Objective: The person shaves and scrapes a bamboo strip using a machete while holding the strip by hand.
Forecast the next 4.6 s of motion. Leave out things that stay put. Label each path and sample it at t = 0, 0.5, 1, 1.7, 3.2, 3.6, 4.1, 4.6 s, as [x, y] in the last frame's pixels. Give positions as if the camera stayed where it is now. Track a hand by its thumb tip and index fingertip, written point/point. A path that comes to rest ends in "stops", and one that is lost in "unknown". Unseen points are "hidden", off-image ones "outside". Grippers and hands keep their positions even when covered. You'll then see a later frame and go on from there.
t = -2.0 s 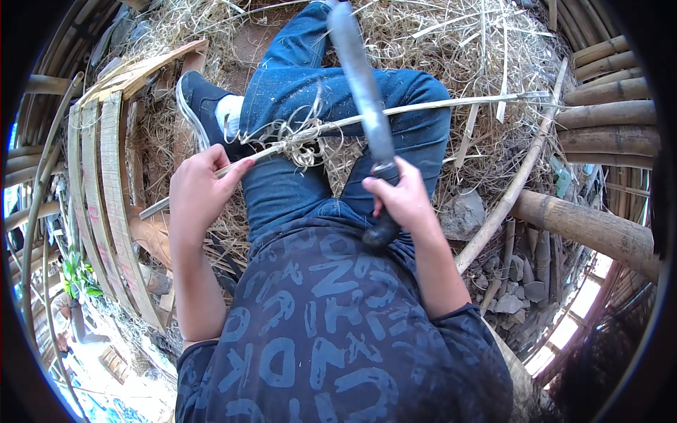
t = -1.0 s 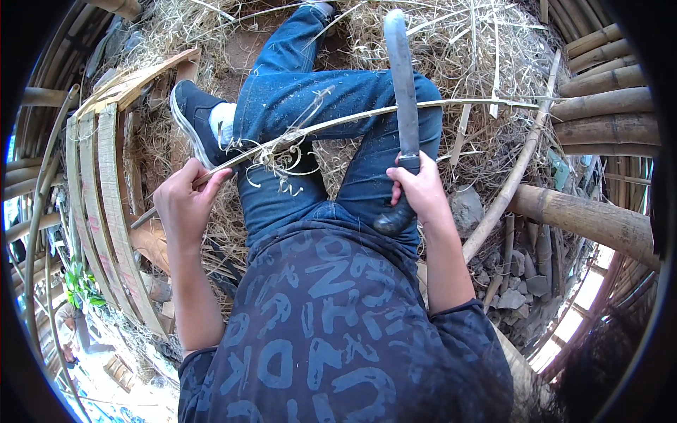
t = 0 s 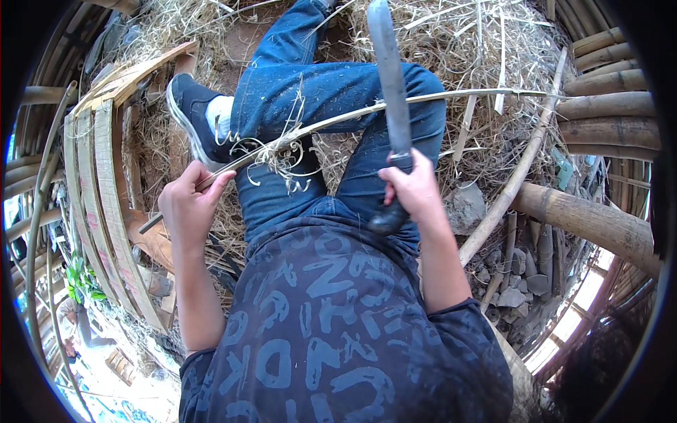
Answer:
machete with black handle: [398, 118] [409, 116] [403, 116] [388, 115] [380, 123] [349, 130] [363, 124] [353, 127]
thin bamboo strip: [341, 117] [338, 115] [333, 115] [329, 117] [320, 112] [313, 106] [313, 109] [309, 112]
left hand: [230, 172]/[202, 187] [227, 170]/[200, 184] [231, 166]/[204, 182] [236, 168]/[208, 183] [249, 153]/[217, 173] [246, 150]/[216, 168] [248, 152]/[217, 172] [251, 154]/[222, 171]
right hand: [383, 168]/[390, 163] [386, 163]/[394, 157] [371, 167]/[378, 159] [364, 169]/[372, 160] [358, 186]/[363, 172] [352, 198]/[354, 184] [350, 190]/[354, 176] [352, 190]/[354, 176]

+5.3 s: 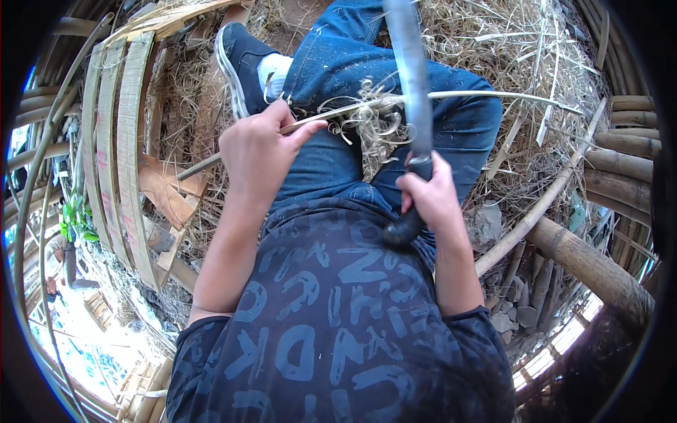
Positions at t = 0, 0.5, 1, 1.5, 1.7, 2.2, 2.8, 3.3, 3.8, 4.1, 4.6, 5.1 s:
machete with black handle: [419, 116] [417, 117] [413, 118] [427, 118] [403, 124] [478, 135] [486, 126] [476, 126] [460, 130] [461, 128] [454, 130] [469, 126]
thin bamboo strip: [379, 102] [377, 108] [382, 109] [379, 112] [380, 115] [387, 127] [384, 134] [385, 126] [379, 130] [380, 126] stops
left hand: [317, 127]/[277, 136] [318, 129]/[277, 139] [324, 131]/[287, 138] [308, 136]/[278, 143] [314, 136]/[281, 145] [281, 153]/[256, 160] [268, 164]/[241, 169] [261, 156]/[236, 158] [264, 161]/[236, 164] [276, 153]/[247, 156] [293, 151]/[263, 156] [297, 147]/[264, 151]
right hand: [400, 180]/[404, 165] [407, 183]/[412, 168] [401, 180]/[403, 164] [413, 176]/[417, 160] [400, 186]/[402, 168] [451, 176]/[458, 170] [464, 164]/[470, 164] [451, 169]/[456, 169] [439, 174]/[444, 168] [435, 168]/[440, 167] [421, 174]/[426, 171] [437, 164]/[443, 161]

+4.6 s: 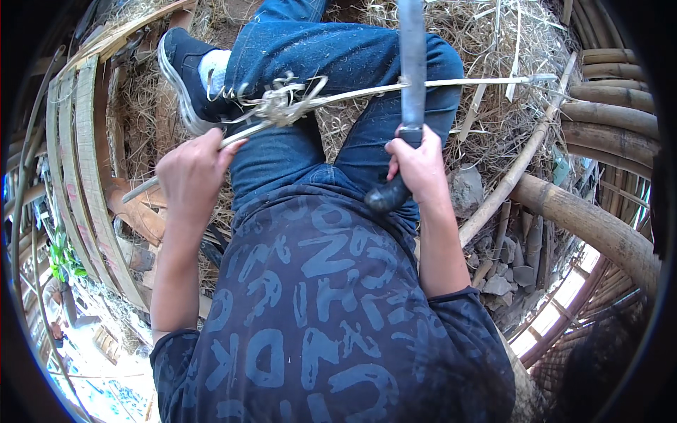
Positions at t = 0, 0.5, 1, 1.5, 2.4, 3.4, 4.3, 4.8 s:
machete with black handle: [414, 93] [429, 86] [367, 95] [363, 95] [408, 97] [424, 95] [445, 92] [444, 94]
left hand: [244, 142]/[214, 152] [246, 136]/[213, 147] [265, 130]/[230, 143] [270, 129]/[237, 142] [267, 130]/[231, 154] [229, 145]/[196, 168] [229, 150]/[195, 168] [231, 151]/[198, 169]
right hand: [384, 144]/[390, 140] [401, 131]/[407, 127] [356, 144]/[360, 135] [356, 145]/[357, 135] [382, 143]/[390, 134] [410, 136]/[414, 137] [421, 132]/[426, 132] [418, 135]/[424, 134]

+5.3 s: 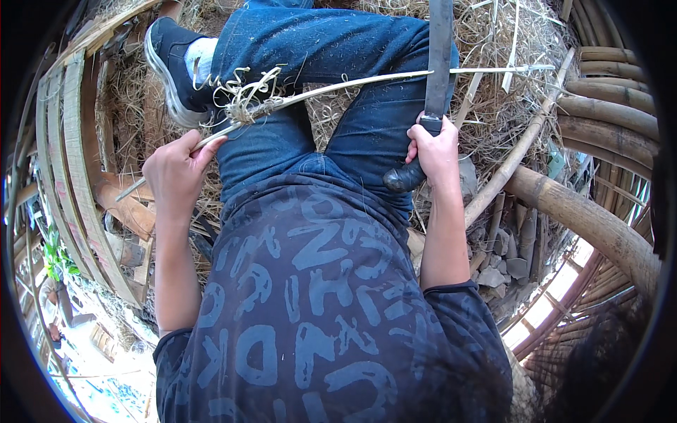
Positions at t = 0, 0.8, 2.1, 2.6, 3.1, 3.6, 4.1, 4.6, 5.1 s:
machete with black handle: [437, 82] [403, 77] [342, 72] [373, 51] [405, 53] [428, 38] [444, 24] [449, 30] [491, 37]
thin bamboo strip: [323, 90] [332, 87] [344, 68] [350, 66] [359, 63] [386, 38] [417, 36] [448, 33] [469, 3]
left hand: [227, 138]/[194, 157] [231, 132]/[198, 148] [243, 114]/[208, 134] [227, 127]/[194, 146] [230, 126]/[202, 139] [248, 103]/[208, 123] [249, 91]/[201, 107] [270, 60]/[208, 80] [287, 38]/[212, 68]
right hand: [409, 128]/[415, 125] [389, 127]/[392, 123] [359, 140]/[361, 128] [370, 132]/[374, 118] [386, 127]/[389, 121] [397, 124]/[402, 97] [417, 113]/[427, 90] [427, 120]/[435, 109] [442, 119]/[455, 108]

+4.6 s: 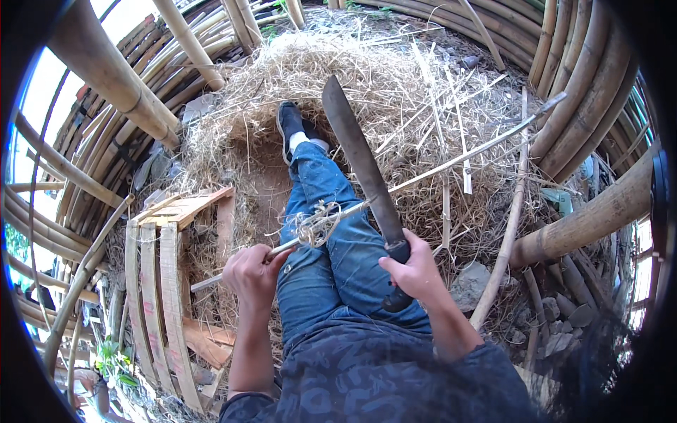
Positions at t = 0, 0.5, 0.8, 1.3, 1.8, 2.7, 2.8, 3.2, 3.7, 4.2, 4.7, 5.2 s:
machete with black handle: [378, 196] [402, 183] [383, 196] [376, 204] [410, 184] [384, 195] [409, 187] [377, 210] [369, 219] [306, 243] [365, 207] [315, 218]
thin bamboo strip: [372, 201] [373, 178] [377, 186] [374, 193] [361, 196] [356, 199] [354, 206] [327, 234] [313, 245] [331, 243] [322, 241] [327, 240]
left hand: [293, 247]/[268, 257] [296, 237]/[269, 251] [312, 232]/[285, 244] [325, 235]/[299, 247] [315, 236]/[296, 247] [311, 239]/[293, 249] [309, 242]/[291, 250] [270, 266]/[257, 266] [254, 289]/[243, 297] [267, 288]/[258, 295] [256, 288]/[245, 296] [251, 280]/[241, 285]
right hand: [386, 254]/[389, 245] [394, 249]/[401, 239] [386, 262]/[391, 250] [389, 276]/[390, 259] [396, 253]/[403, 242] [389, 261]/[393, 248] [392, 254]/[398, 242] [383, 261]/[387, 253] [376, 258]/[380, 252] [349, 269]/[360, 258] [397, 248]/[408, 247] [361, 254]/[374, 248]

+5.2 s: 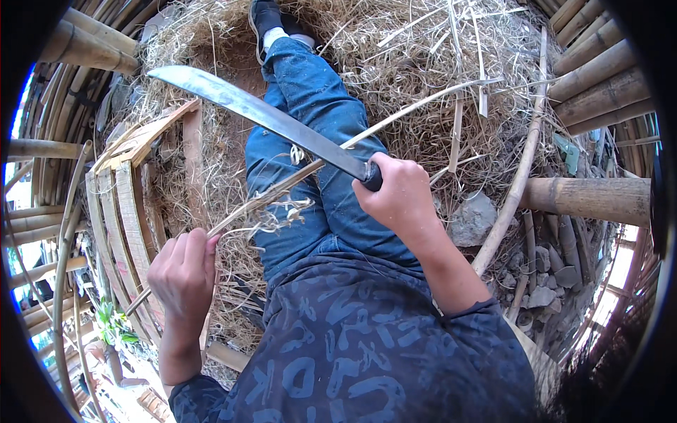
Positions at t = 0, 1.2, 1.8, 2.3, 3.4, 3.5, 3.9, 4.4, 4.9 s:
machete with black handle: [296, 132] [354, 117] [378, 103] [316, 140] [435, 100] [452, 97] [510, 99] [557, 59] [480, 17]
thin bamboo strip: [315, 165] [330, 151] [334, 150] [319, 160] [309, 165] [303, 165] [258, 147] [241, 121] [219, 95]
left hand: [214, 233]/[202, 243] [205, 234]/[194, 239] [222, 227]/[211, 235] [241, 222]/[232, 232] [227, 226]/[218, 231] [221, 226]/[211, 231] [186, 213]/[176, 222] [143, 228]/[138, 245] [75, 279]/[79, 301]
right hand: [359, 180]/[376, 171] [396, 161]/[409, 160] [405, 165]/[413, 165] [374, 180]/[387, 175] [453, 142]/[459, 148] [467, 141]/[473, 148] [498, 143]/[502, 152] [543, 113]/[552, 133] [488, 73]/[499, 88]

